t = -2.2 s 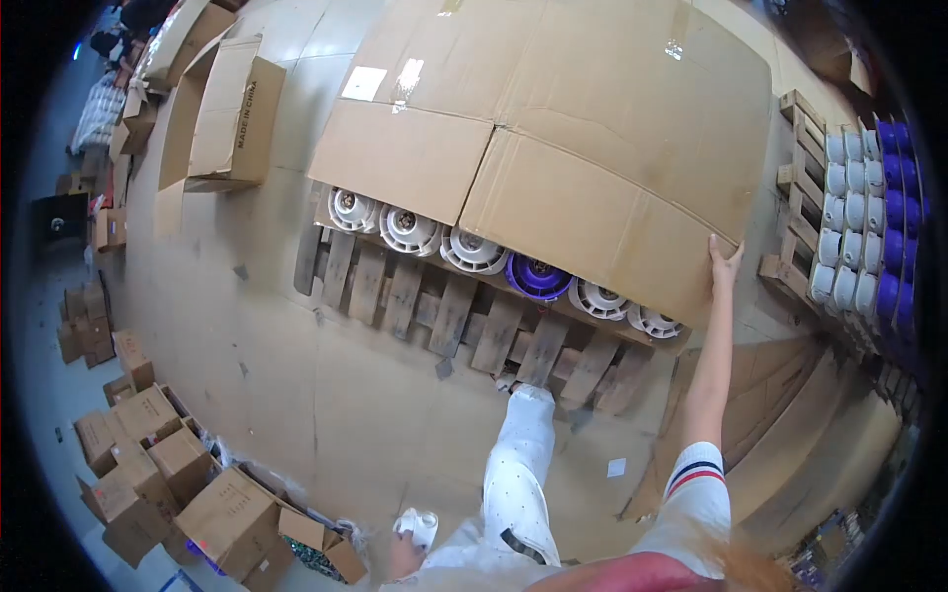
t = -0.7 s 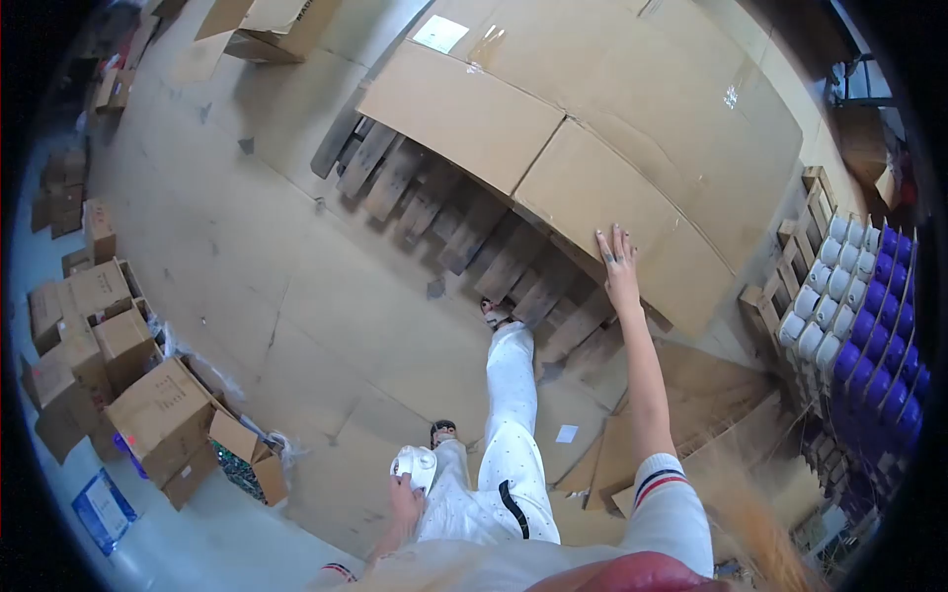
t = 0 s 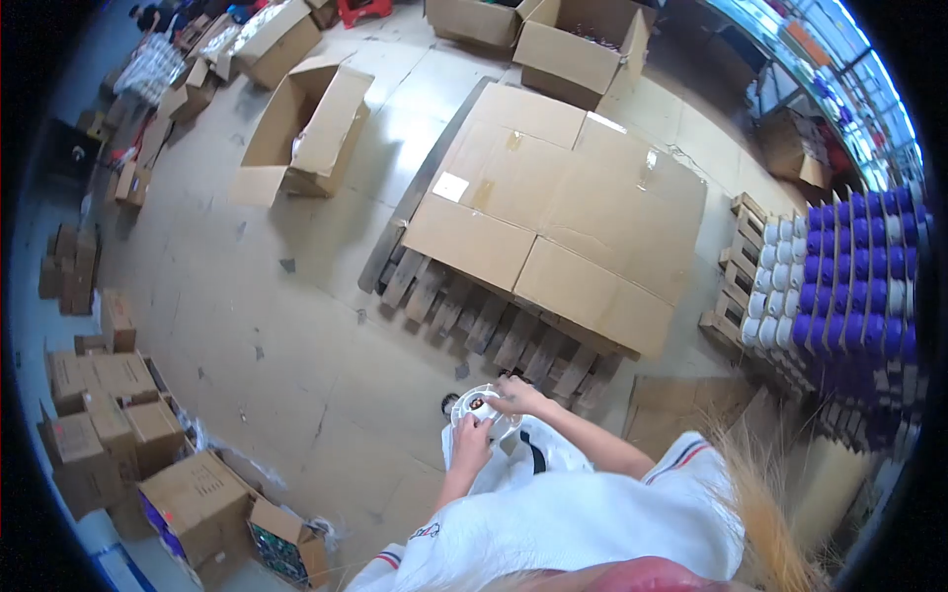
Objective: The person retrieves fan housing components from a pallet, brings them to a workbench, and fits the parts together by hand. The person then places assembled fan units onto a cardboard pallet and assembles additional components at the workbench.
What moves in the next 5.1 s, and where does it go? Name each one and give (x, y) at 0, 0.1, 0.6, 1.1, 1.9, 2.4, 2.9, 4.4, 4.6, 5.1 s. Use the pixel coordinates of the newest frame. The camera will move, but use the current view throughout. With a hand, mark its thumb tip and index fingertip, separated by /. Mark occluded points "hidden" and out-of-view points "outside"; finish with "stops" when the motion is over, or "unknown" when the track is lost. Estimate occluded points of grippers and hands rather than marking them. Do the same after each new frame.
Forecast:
white fan housing: (480, 410) (459, 404) (289, 317) (337, 153) (480, 101) (510, 116) (522, 91) hidden hidden hidden
left hand: (485, 440)/(492, 425) (459, 436)/(467, 419) (280, 344)/(285, 332) (232, 220)/(232, 205) (310, 72)/(314, 78) outside/(397, 2) outside/(428, 1) (698, 17)/(696, 22) outside outside
right hand: (485, 402)/(497, 385) (469, 392)/(486, 374) (302, 313)/(313, 323) (343, 167)/(350, 172) (462, 104)/(468, 107) (498, 115)/(497, 126) (514, 84)/(533, 102) (735, 39)/(738, 44) (740, 7)/(740, 8) outside

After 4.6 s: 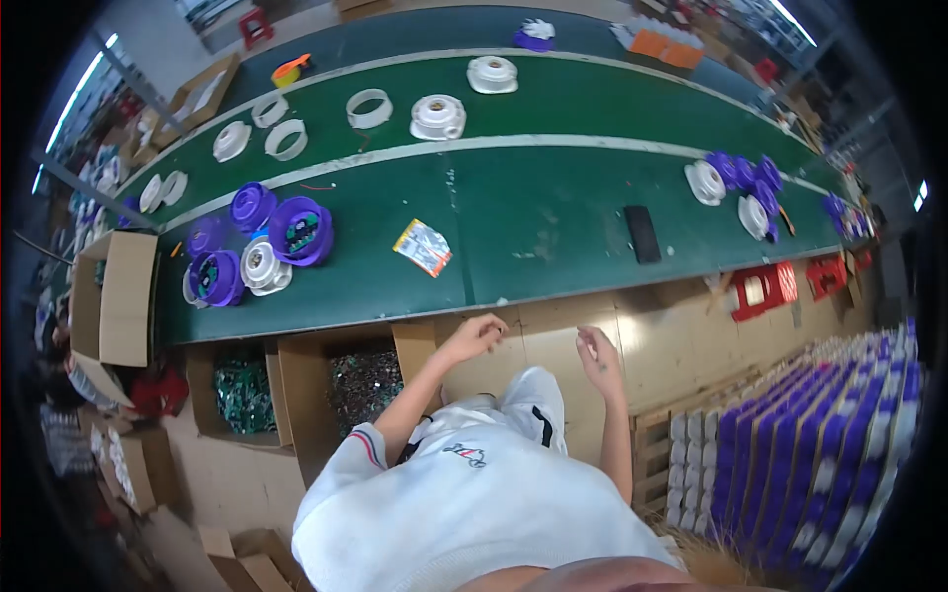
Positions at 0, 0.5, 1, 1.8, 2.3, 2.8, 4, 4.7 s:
white fan housing: (437, 117) (442, 109) (449, 110) (436, 192) stops
white fan housing: (492, 74) (492, 74) (500, 74) (530, 160) (542, 154) hidden (541, 182) (500, 197)
left hand: (497, 334)/(505, 335) (457, 134)/(450, 117) (446, 121)/(443, 111) (312, 8)/outside (264, 142)/(205, 126) (155, 203)/(109, 210) (530, 56)/(472, 10) (370, 133)/(360, 118)
right hand: (579, 341)/(580, 328) (509, 93)/(506, 79) (502, 79)/(500, 73) (513, 172)/(511, 163) (451, 189)/(449, 180) (447, 215)/(444, 203) (553, 178)/(566, 164) (461, 111)/(457, 97)

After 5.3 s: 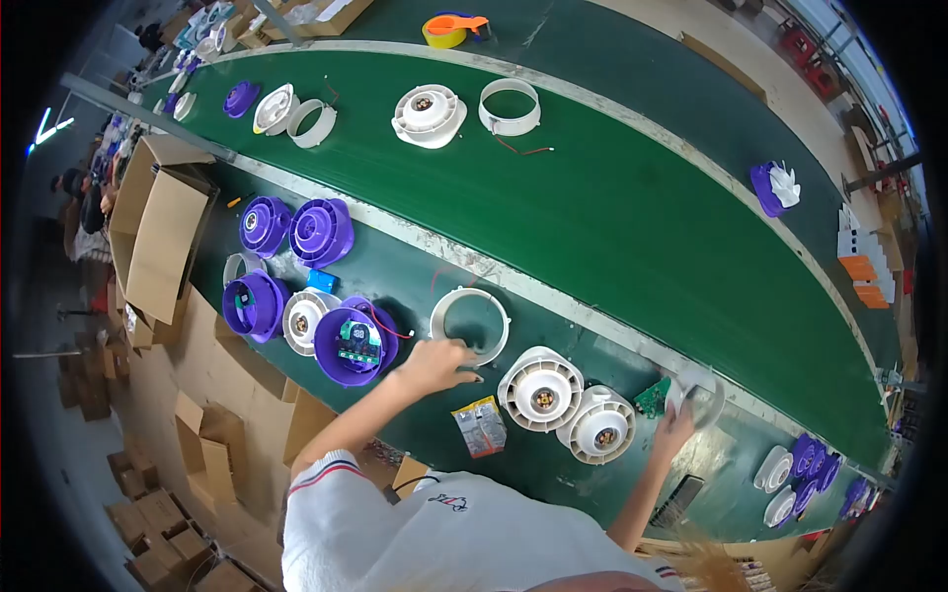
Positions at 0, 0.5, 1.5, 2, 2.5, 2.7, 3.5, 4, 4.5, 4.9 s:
white fan housing: (428, 115) (441, 115) (401, 256) stops
white plastic ring with wire: (695, 398) (689, 408) (689, 408) (689, 408) (689, 408) (689, 408) (689, 408) (689, 408) (689, 408) (684, 428)
white plastic ring with wire: (510, 107) (510, 107) (540, 418) (519, 480) (537, 416) (537, 413) (541, 411) (542, 401) stops
left hand: (473, 364)/(470, 354) (454, 141)/(441, 98) (460, 337)/(449, 302) (477, 412)/(481, 391) (503, 404)/(506, 385) (505, 410)/(504, 387) (493, 449)/(511, 451) (483, 446)/(496, 442) (470, 402)/(465, 377) (462, 391)/(463, 384)
right hand: (670, 403)/(680, 397) (561, 170)/(558, 136) (540, 439)/(534, 423) (542, 475)/(553, 458) (566, 401)/(571, 384) (563, 397)/(577, 379) (537, 441)/(536, 428) (528, 437)/(529, 424) (563, 458)/(567, 444) (647, 463)/(657, 455)

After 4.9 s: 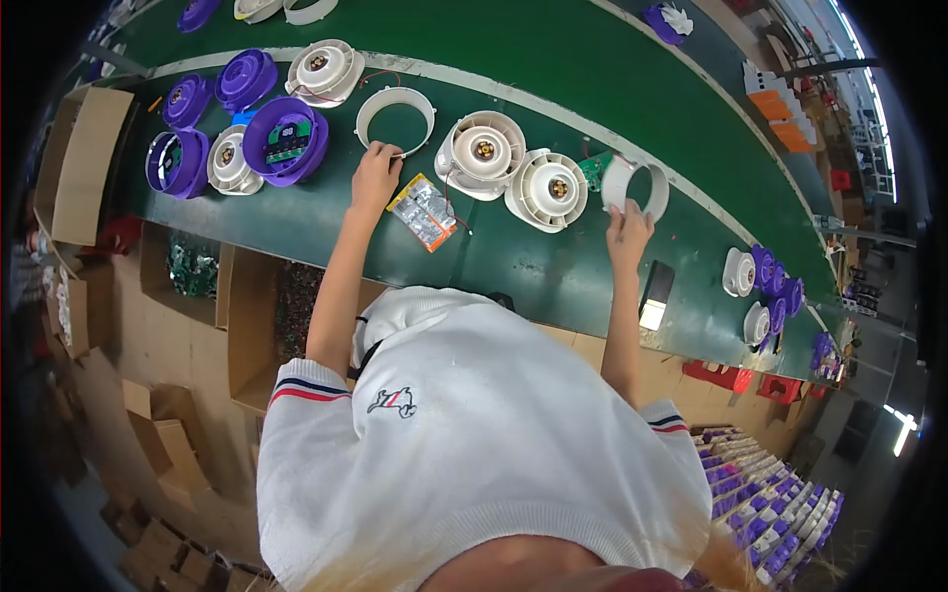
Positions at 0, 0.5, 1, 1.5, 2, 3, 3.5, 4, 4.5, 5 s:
white fan housing: (548, 189) (548, 189) (548, 189) (548, 189) (585, 217) (584, 227) stops
white plastic ring with wire: (635, 186) (568, 200) (561, 185) (562, 188) (596, 215) (603, 218) stops
white plastic ring with wire: (396, 121) (396, 121) (396, 121) (396, 121) (396, 121) (324, 52) (300, 37) (322, 63) stops
purple fan housing with circuit board: (284, 141) (284, 141) (284, 141) (284, 141) (284, 141) (277, 161) stops
right hand: (612, 210)/(619, 202) (577, 253)/(568, 243) (571, 229)/(560, 213) (572, 236)/(560, 216) (598, 263)/(595, 238) (343, 79)/(318, 65) (315, 1)/(326, 0) (332, 38)/(336, 36) (348, 47)/(352, 41) (339, 44)/(341, 41)

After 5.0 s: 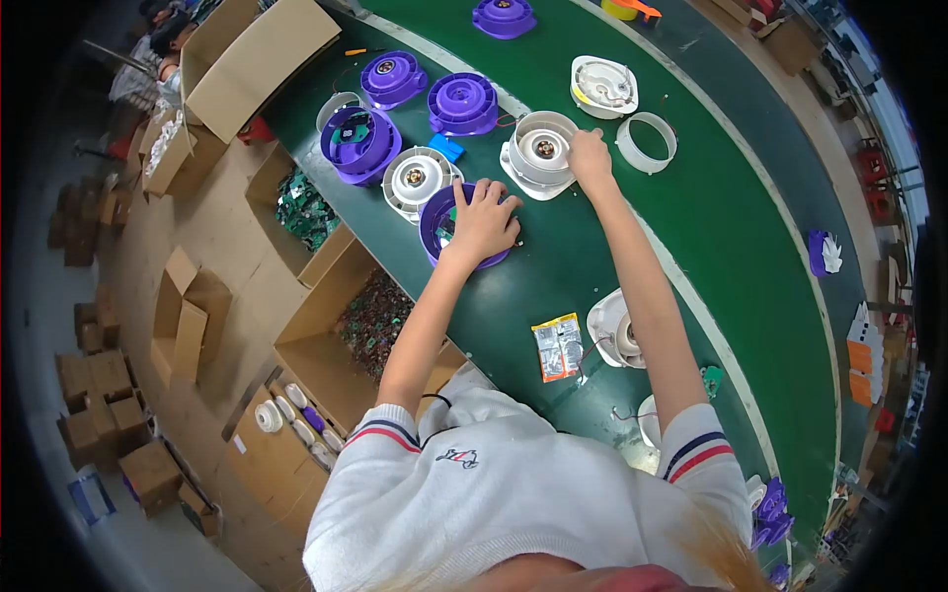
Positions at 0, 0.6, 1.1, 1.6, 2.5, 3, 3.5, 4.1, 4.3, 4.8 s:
white fan housing: (652, 422) (652, 422) (652, 422) (652, 422) (652, 422) (652, 422) (632, 459) (644, 431) (643, 424) (597, 475)
white fan housing: (604, 86) (604, 86) (650, 113) (665, 400) (518, 525) (479, 529) outside outside outside (386, 581)
white plastic ring with wire: (682, 426) (682, 426) (682, 426) (682, 426) (682, 426) (682, 426) (636, 466) (650, 433) (650, 428) (601, 480)
white plastic ring with wire: (646, 142) (678, 148) (749, 205) (738, 521) outside (470, 531) outside outside outside (381, 580)
left hand: (511, 221)/(515, 205) (591, 169)/(598, 136) (643, 132)/(649, 110) (618, 284)/(633, 259) (462, 439)/(463, 410) (430, 509)/(431, 492) (422, 539)/(424, 528) (390, 563)/(387, 554) (399, 565)/(394, 556) (401, 566)/(398, 559)
right hand: (577, 148)/(579, 143) (646, 164)/(656, 158) (709, 210)/(708, 205) (671, 383)/(696, 374) (708, 482)/(731, 473) (631, 463)/(645, 447) (600, 496)/(609, 484) (627, 462)/(613, 455) (618, 455)/(617, 445) (584, 509)/(590, 496)

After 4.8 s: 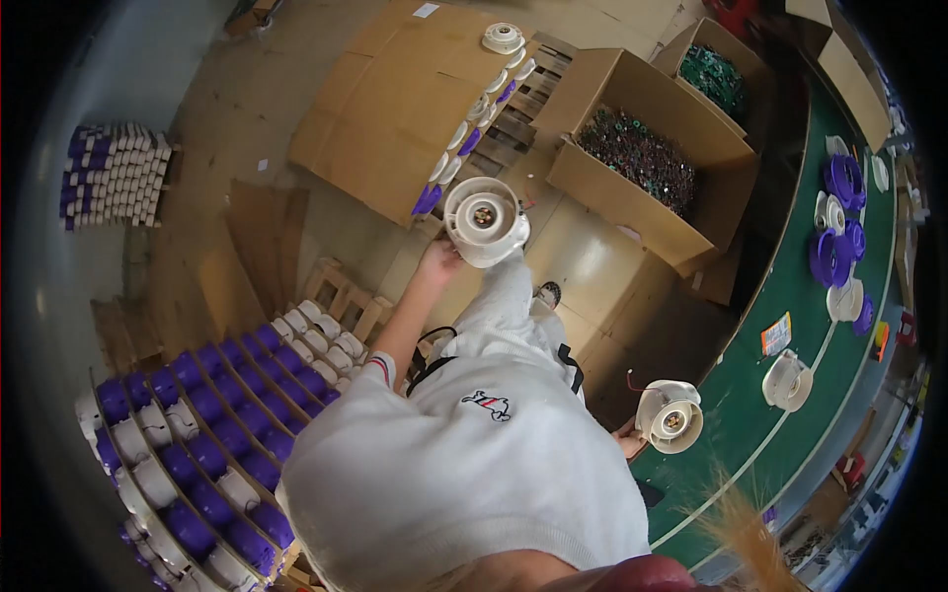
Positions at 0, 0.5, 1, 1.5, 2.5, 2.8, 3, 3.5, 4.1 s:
white fan housing: (668, 416) (643, 212) (524, 77) (484, 64) (481, 72) stops
white fan housing: (486, 222) (449, 136) (459, 104) (458, 98) (459, 96) (460, 101) (460, 101) (463, 94) (462, 90)
white plastic ring with wire: (674, 422) (652, 211) (526, 74) (486, 60) (483, 68) stops
white plastic ring with wire: (483, 215) (444, 127) (458, 97) (456, 92) (458, 90) (459, 95) (458, 95) (461, 88) (460, 84)
left hand: (452, 236)/(461, 228) (427, 154)/(424, 146) (443, 118)/(440, 115) stops
right hand: (642, 423)/(651, 422) (643, 235)/(651, 228) (541, 72)/(536, 71) (503, 57)/(496, 57) (505, 60)/(508, 63) (507, 64)/(509, 67) (513, 65)/(513, 71) (503, 69)/(506, 71) (506, 69)/(509, 73)

